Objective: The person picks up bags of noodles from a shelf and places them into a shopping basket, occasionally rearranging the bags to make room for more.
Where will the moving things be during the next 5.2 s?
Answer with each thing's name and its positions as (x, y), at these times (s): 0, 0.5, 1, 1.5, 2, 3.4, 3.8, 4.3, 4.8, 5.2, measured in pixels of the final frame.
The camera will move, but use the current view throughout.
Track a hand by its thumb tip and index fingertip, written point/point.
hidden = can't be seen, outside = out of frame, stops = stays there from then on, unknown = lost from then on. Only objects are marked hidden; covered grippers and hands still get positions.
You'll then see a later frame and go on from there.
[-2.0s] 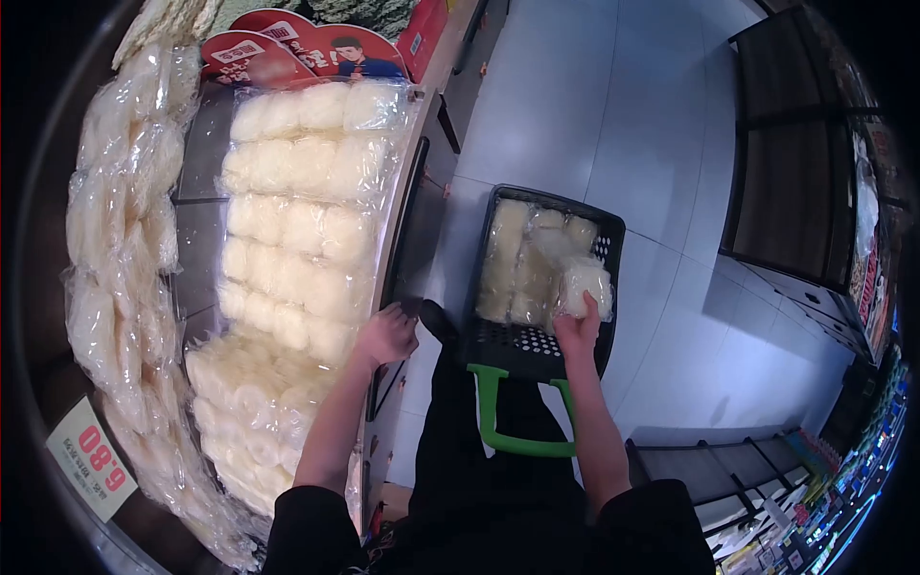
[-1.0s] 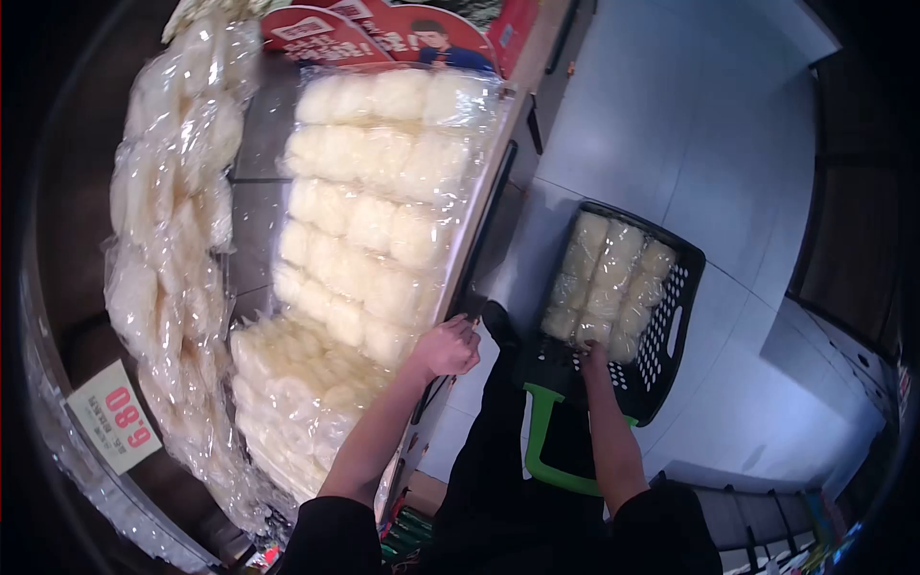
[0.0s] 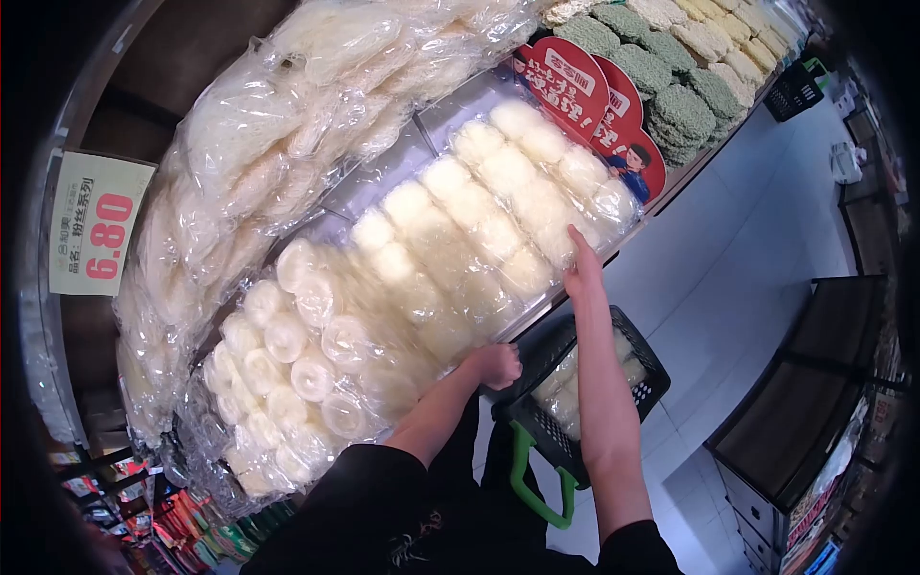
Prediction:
clear bag of white noodle bundles: (525, 194) (549, 268) (634, 437) (644, 413) (606, 400) (614, 409) (611, 416) (555, 316) (530, 202) (532, 192)
left hand: (507, 380)/(506, 370) (506, 379)/(504, 371) (510, 374)/(508, 367) (514, 374)/(510, 368) (515, 373)/(512, 370) (509, 375)/(505, 367) (517, 375)/(510, 368) (544, 257)/(547, 250) (500, 164)/(492, 166) (501, 172)/(482, 172)
right hand: (568, 229)/(572, 228) (596, 326)/(592, 307) (639, 469)/(639, 461) (643, 441)/(643, 437) (588, 432)/(582, 436) (613, 420)/(606, 416) (611, 451)/(616, 433) (562, 388)/(580, 341) (581, 261)/(587, 260) (585, 243)/(603, 245)

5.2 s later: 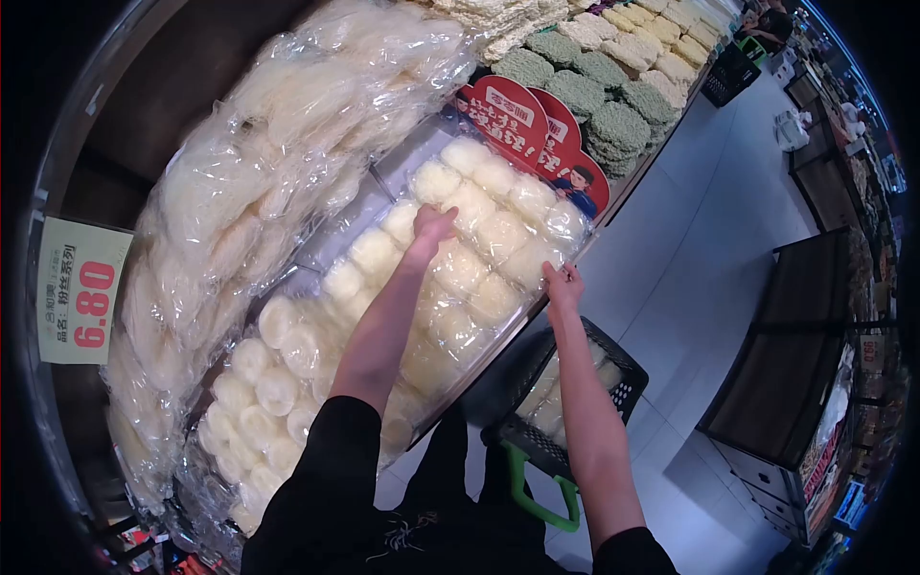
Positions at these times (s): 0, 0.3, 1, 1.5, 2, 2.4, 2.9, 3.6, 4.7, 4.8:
clear bag of white noodle bundles: (552, 407) (552, 407) (552, 407) (564, 388) (571, 389) (586, 420) (558, 395) (456, 263) stops
left hand: (456, 210)/(438, 212) (461, 225)/(440, 219) (502, 379)/(509, 374) (508, 386)/(509, 381) (507, 387)/(505, 381) (500, 391)/(495, 385) (508, 320)/(548, 337) (421, 232)/(417, 235) (520, 368)/(531, 362) (516, 361)/(528, 352)
right hand: (543, 264)/(560, 263) (563, 340)/(577, 324) (549, 434)/(560, 431) (542, 418)/(556, 425) (555, 412)/(559, 416) (588, 443)/(581, 437) (556, 479)/(568, 451) (515, 301)/(520, 304) (558, 459)/(560, 456) (559, 458)/(561, 454)

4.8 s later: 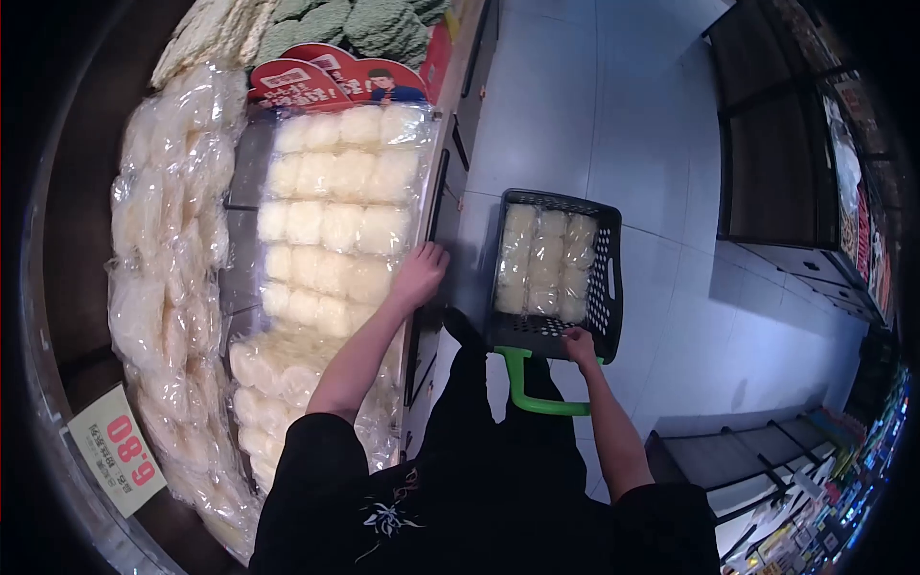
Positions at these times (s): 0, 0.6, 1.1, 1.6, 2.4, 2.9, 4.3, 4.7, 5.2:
clear bag of white noodle bundles: (515, 259) (515, 259) (515, 257) (516, 256) (509, 336) (330, 295) (323, 275) stops
left hand: (436, 273)/(442, 258) (432, 278)/(447, 263) (431, 280)/(443, 270) (431, 281)/(439, 272) (442, 284)/(468, 282) (285, 279)/(303, 281) (457, 335)/(465, 325) (434, 340)/(433, 331) (442, 339)/(436, 337)
right hand: (563, 338)/(564, 334) (571, 319)/(583, 314) (510, 297)/(523, 290) (518, 288)/(526, 288) (524, 392)/(531, 374) (383, 317)/(383, 299) (553, 344)/(553, 339) (564, 330)/(569, 324) (567, 316)/(581, 314)

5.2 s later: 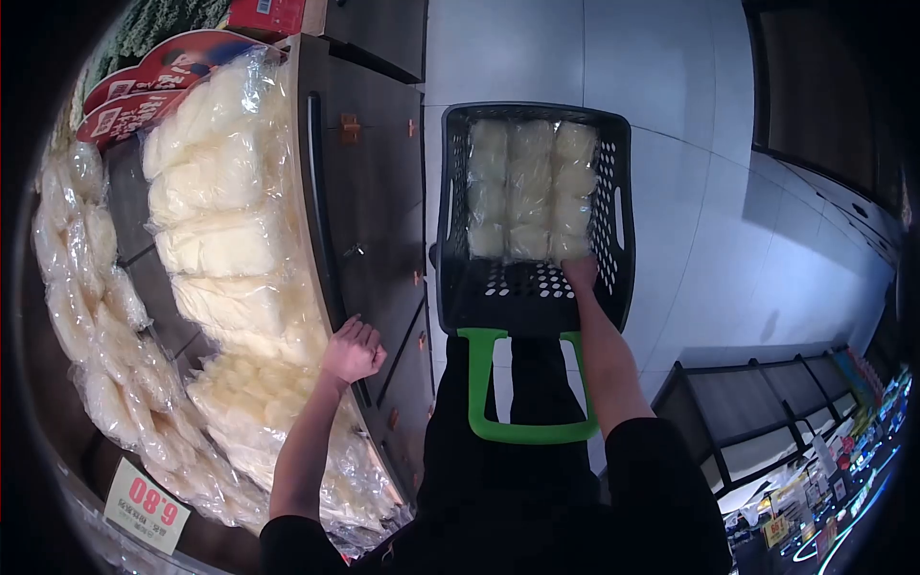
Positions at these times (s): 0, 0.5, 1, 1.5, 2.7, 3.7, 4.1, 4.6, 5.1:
clear bag of white noodle bundles: (572, 194) (570, 193) (566, 211) (461, 413) (240, 351) (244, 343) stops
left hand: (378, 344)/(371, 342) (377, 344)/(372, 342) (379, 351)/(371, 342) (397, 351)/(441, 335) (196, 334)/(191, 345) (260, 407)/(244, 378) (376, 318)/(376, 308) (363, 319)/(366, 307) (364, 323)/(365, 307)
right hand: (563, 262)/(584, 255) (554, 246)/(586, 251) (572, 251)/(577, 246) (500, 466)/(492, 431) (279, 374)/(267, 344) (400, 358)/(399, 343) (521, 329)/(524, 317) (536, 274)/(551, 255) (518, 244)/(534, 242)

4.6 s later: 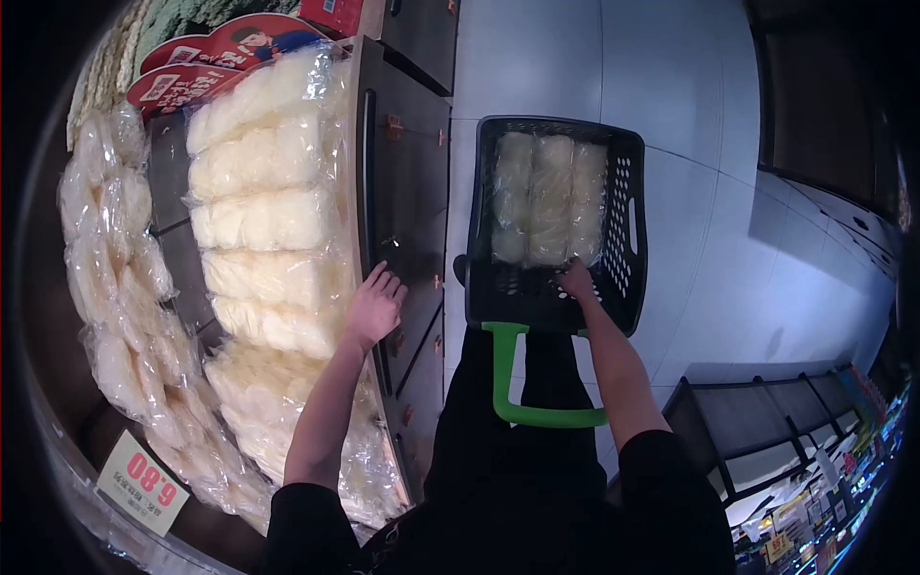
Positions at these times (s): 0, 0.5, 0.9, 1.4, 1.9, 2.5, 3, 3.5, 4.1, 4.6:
clear bag of white noodle bundles: (551, 201) (548, 198) (541, 218) (477, 361) (254, 344) (264, 321) (262, 329) stops
left hand: (397, 303)/(400, 293) (397, 307)/(399, 293) (398, 305)/(397, 293) (429, 280)/(428, 267) (175, 337)/(186, 305) (223, 323)/(203, 311) (222, 338)/(201, 317) (324, 356)/(331, 337) (400, 300)/(400, 288) (399, 302)/(398, 288)
right hand: (555, 277)/(569, 261) (539, 248)/(554, 248) (558, 271)/(564, 272) (503, 434)/(526, 435) (333, 426)/(333, 398) (311, 337)/(313, 309) (310, 352)/(310, 321) (517, 323)/(521, 307) (530, 288)/(536, 276) (505, 243)/(529, 233)

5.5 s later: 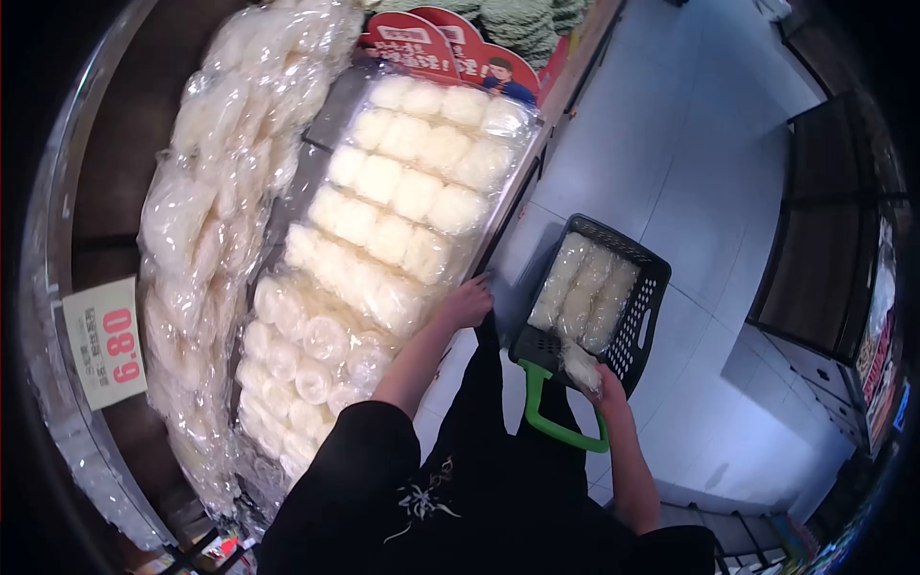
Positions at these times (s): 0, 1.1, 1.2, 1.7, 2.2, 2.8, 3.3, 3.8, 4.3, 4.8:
clear bag of white noodle bundles: (578, 352) (374, 224) (377, 224) (376, 231) stops
left hand: (482, 308)/(481, 303) (318, 199)/(305, 200) (320, 202)/(301, 199) (344, 205)/(322, 179) (368, 214)/(352, 182) (487, 288)/(496, 273) (497, 279)/(503, 269) (497, 278)/(502, 267) (491, 281)/(495, 269) (532, 280)/(527, 281)
right hand: (592, 362)/(583, 360) (441, 240)/(470, 223) (446, 239)/(479, 222) (427, 264)/(452, 234) (502, 294)/(524, 280) (573, 355)/(575, 351) (592, 338)/(591, 341) (604, 330)/(596, 338) (627, 338)/(623, 338) (621, 375)/(635, 352)

